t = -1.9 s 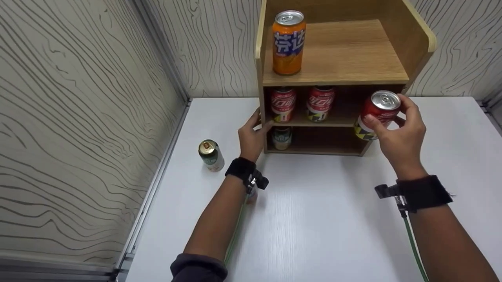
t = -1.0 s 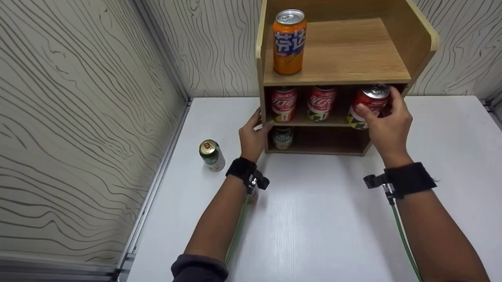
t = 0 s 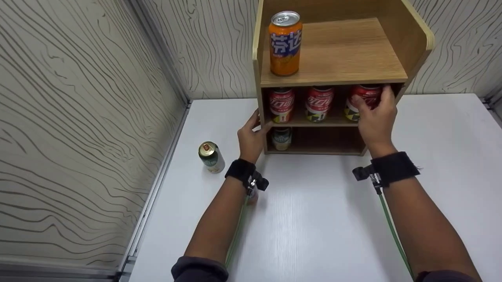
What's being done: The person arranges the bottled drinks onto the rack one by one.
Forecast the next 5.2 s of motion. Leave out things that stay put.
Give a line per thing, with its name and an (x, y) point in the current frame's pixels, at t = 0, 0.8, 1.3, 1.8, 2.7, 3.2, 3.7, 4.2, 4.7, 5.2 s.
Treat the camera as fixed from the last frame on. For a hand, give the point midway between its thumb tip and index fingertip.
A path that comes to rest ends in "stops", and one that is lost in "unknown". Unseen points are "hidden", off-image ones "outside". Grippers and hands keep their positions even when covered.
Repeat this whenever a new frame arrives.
right hand: (368, 96) (367, 97) (367, 96) (369, 94) (376, 98) (384, 104) (394, 111) (399, 124) (395, 135) (387, 139)

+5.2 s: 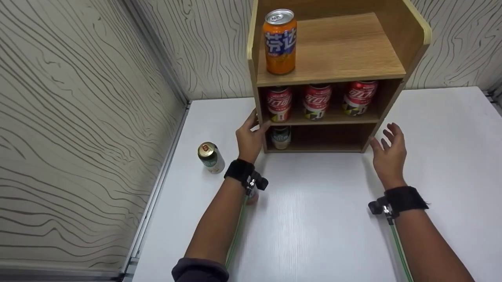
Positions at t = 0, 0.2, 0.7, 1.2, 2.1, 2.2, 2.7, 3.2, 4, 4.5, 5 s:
left hand: (270, 121) (270, 121) (270, 121) (270, 120) (259, 114) (256, 116) (247, 135) (237, 167) (225, 211) (229, 222) (228, 222)
right hand: (387, 136) (381, 136) (371, 138) (373, 143) stops

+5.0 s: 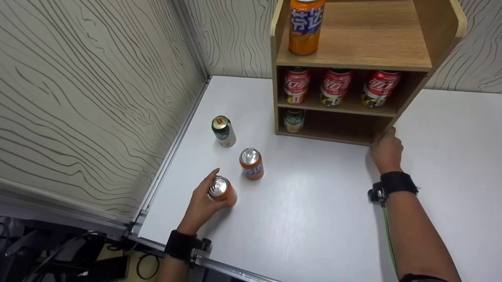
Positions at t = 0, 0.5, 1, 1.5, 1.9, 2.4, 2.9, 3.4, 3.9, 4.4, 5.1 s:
orange Fanta can: (223, 191) (221, 189) (218, 185) (218, 176) (224, 171) (237, 155) (250, 148) (268, 139) (287, 117) (305, 98) (341, 61)
left hand: (232, 192) (230, 190) (228, 185) (227, 175) (234, 169) (248, 153) (259, 145) (274, 135) (295, 114) (313, 92) (350, 53)

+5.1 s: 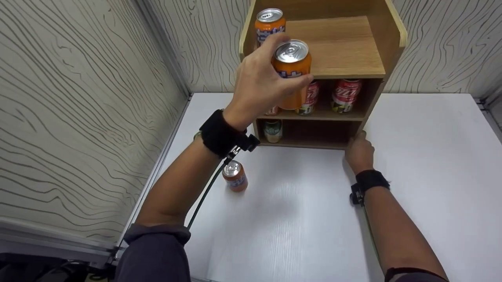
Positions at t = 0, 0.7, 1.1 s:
orange Fanta can: (292, 74) (317, 52) (320, 38)
left hand: (307, 66) (332, 41) (335, 27)

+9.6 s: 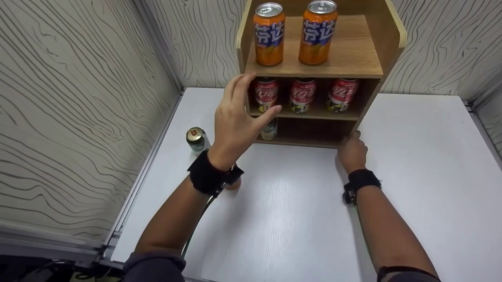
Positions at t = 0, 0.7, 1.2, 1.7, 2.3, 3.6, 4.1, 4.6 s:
orange Fanta can: (233, 181) (233, 181) (233, 181) (233, 181) (233, 181) (233, 181) (228, 170) (229, 171)
left hand: (274, 98) (259, 114) (249, 123) (239, 132) (225, 140) (232, 165) (235, 168) (237, 172)

